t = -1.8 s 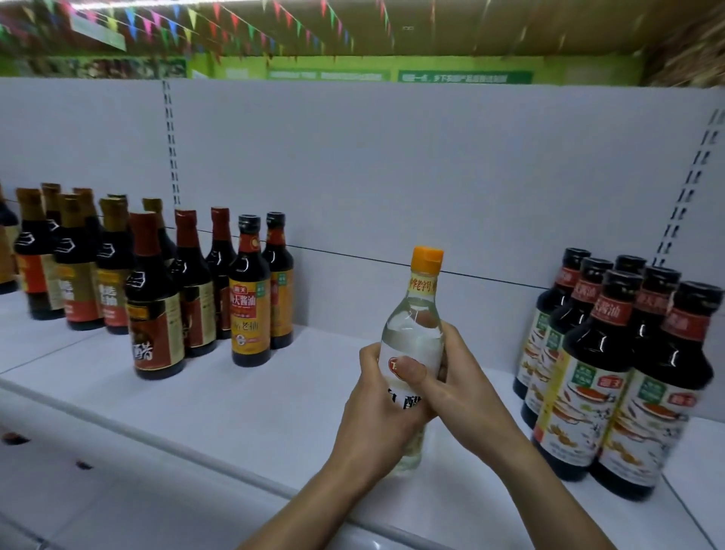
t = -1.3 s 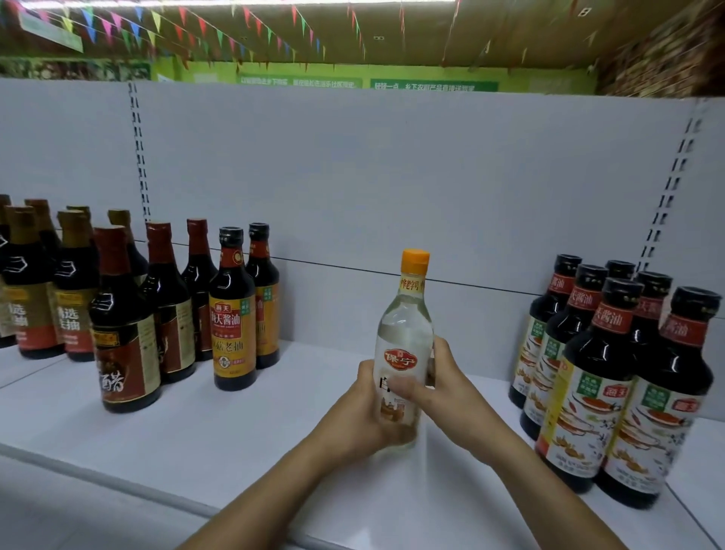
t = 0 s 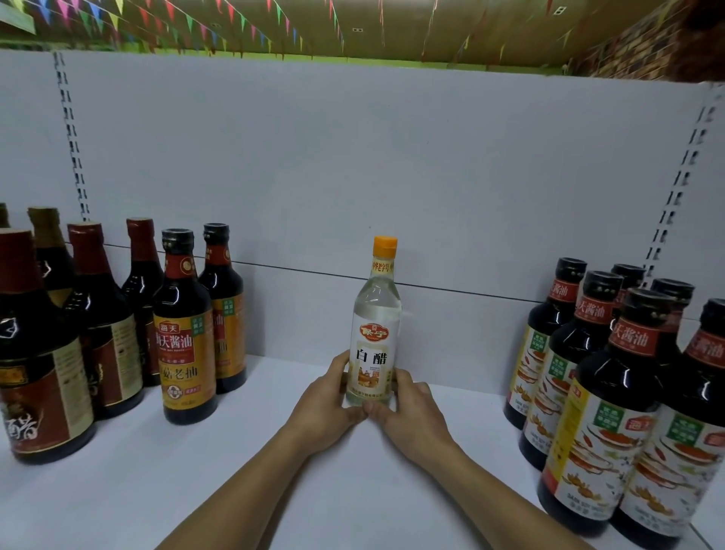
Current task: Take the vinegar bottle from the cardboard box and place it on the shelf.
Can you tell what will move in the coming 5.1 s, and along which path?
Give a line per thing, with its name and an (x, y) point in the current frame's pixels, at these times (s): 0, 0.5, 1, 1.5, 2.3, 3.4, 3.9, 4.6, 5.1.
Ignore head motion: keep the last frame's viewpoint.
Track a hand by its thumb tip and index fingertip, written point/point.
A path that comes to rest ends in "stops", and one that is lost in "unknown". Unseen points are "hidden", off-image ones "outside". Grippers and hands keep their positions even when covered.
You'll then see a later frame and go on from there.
left hand: (371, 406)/(359, 350) (373, 404)/(354, 350) (365, 416)/(326, 368) outside/(149, 488) unknown
right hand: (366, 398)/(381, 371) (368, 395)/(385, 371) (389, 393)/(409, 368) outside/(213, 525) unknown

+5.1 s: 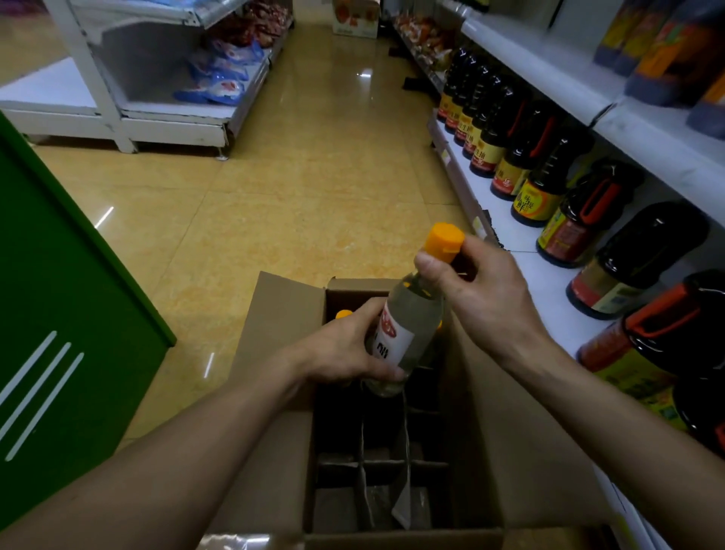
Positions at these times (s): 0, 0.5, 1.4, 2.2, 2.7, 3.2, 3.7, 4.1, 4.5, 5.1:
clear vinegar bottle with orange cap: (409, 315) (435, 273) outside hidden hidden hidden hidden hidden hidden hidden
left hand: (402, 375)/(401, 304) (440, 349)/(430, 297) (510, 84)/(471, 34) unknown
right hand: (419, 255)/(422, 265) (465, 170)/(444, 168) outside unknown

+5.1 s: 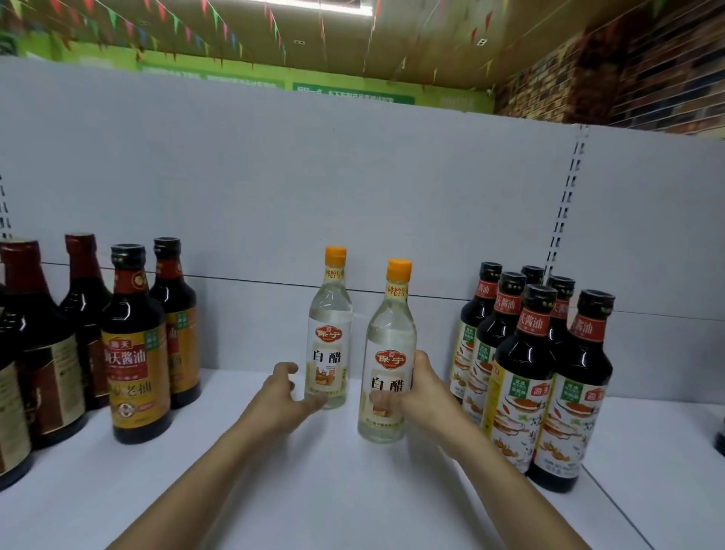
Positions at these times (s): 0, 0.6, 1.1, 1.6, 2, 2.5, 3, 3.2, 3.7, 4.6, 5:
clear vinegar bottle with orange cap: (389, 354) (372, 335) (372, 332) (372, 330) (376, 330) (410, 373) (410, 373) hidden hidden hidden hidden
left hand: (326, 392)/(296, 363) (340, 386)/(320, 364) (337, 384)/(319, 363) (337, 385)/(318, 358) (342, 396)/(287, 353) (315, 406)/(271, 361) outside unknown
right hand: (370, 396)/(393, 365) (349, 403)/(379, 379) (346, 393)/(376, 375) (349, 392)/(375, 370) (350, 396)/(394, 362) (346, 408)/(360, 358) outside unknown

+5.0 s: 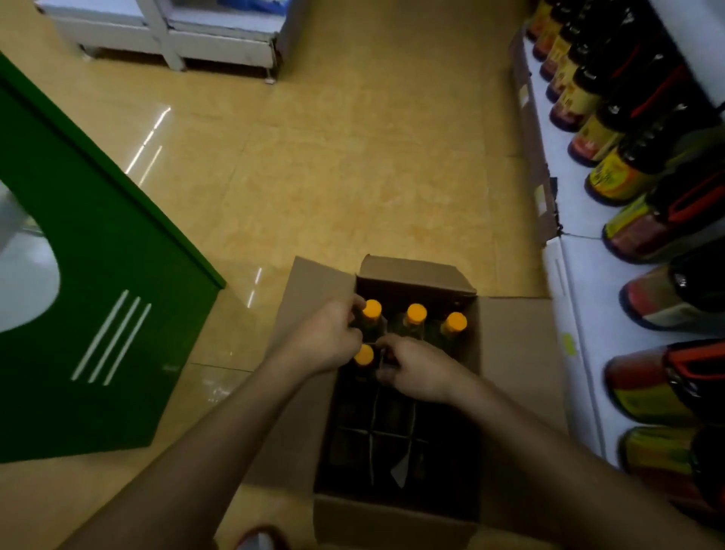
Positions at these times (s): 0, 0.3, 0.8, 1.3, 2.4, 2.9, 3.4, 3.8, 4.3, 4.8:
clear vinegar bottle with orange cap: (362, 370) (362, 368) (370, 359) (396, 334) (454, 235) hidden hidden hidden hidden hidden
left hand: (353, 332)/(364, 301) (360, 329)/(377, 314) (359, 339)/(371, 307) (379, 385)/(390, 338) (452, 317)/(444, 259) unknown
right hand: (375, 370)/(372, 344) (355, 372)/(357, 344) (359, 351)/(358, 342) (420, 279)/(408, 268) (447, 232)/(466, 161) unknown

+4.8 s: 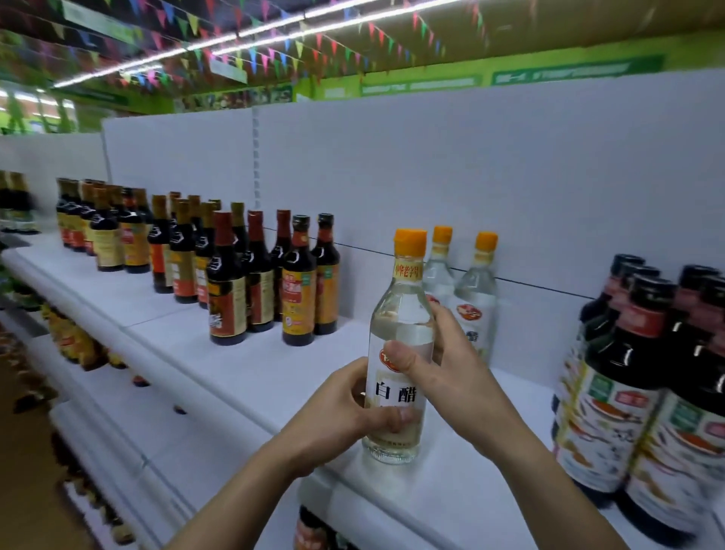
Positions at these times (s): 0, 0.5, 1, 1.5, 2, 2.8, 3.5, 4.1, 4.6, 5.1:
clear vinegar bottle with orange cap: (401, 348) (427, 340) (418, 330) (415, 315) (414, 309) (416, 311) (417, 309) (407, 310) hidden hidden
left hand: (408, 411)/(405, 373) (437, 399)/(441, 362) (418, 391)/(426, 351) (414, 395)/(418, 331) (415, 380)/(405, 317) (417, 373)/(411, 331) (411, 387)/(403, 324) (320, 363)/(302, 324) (31, 532)/(1, 488) outside
right hand: (388, 344)/(404, 299) (416, 357)/(442, 303) (400, 368)/(421, 344) (390, 364)/(418, 342) (403, 369)/(418, 345) (406, 362)/(427, 341) (409, 368)/(440, 358) (322, 358)/(322, 343) (31, 522)/(34, 497) outside

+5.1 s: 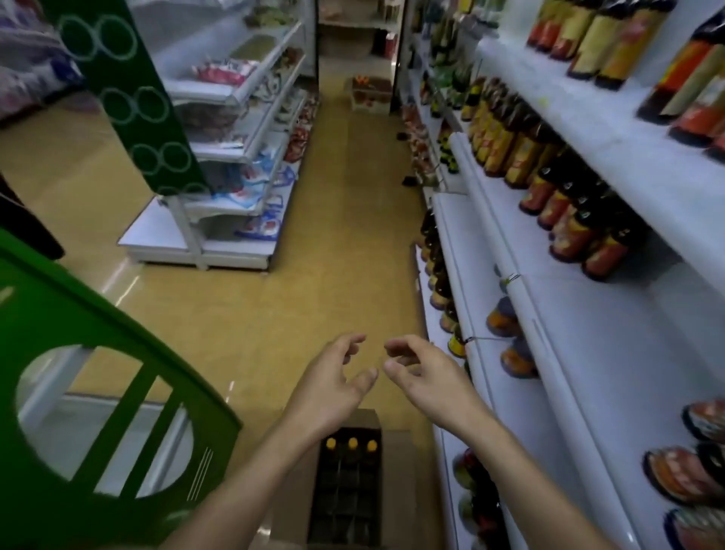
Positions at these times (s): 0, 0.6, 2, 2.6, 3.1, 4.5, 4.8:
clear vinegar bottle with orange cap: (370, 458) hidden (362, 467) (362, 472) (359, 454) (413, 332) (652, 234)
left hand: (375, 364)/(364, 328) (337, 460)/(333, 436) (359, 452)/(363, 435) (376, 472)/(372, 446) (370, 450)/(365, 432) (426, 363)/(416, 328) (582, 330)/(561, 251)
right hand: (383, 356)/(382, 341) (354, 441)/(354, 434) (371, 447)/(373, 436) (365, 445)/(362, 428) (351, 450)/(366, 424) (399, 326)/(421, 294) (548, 243)/(594, 198)

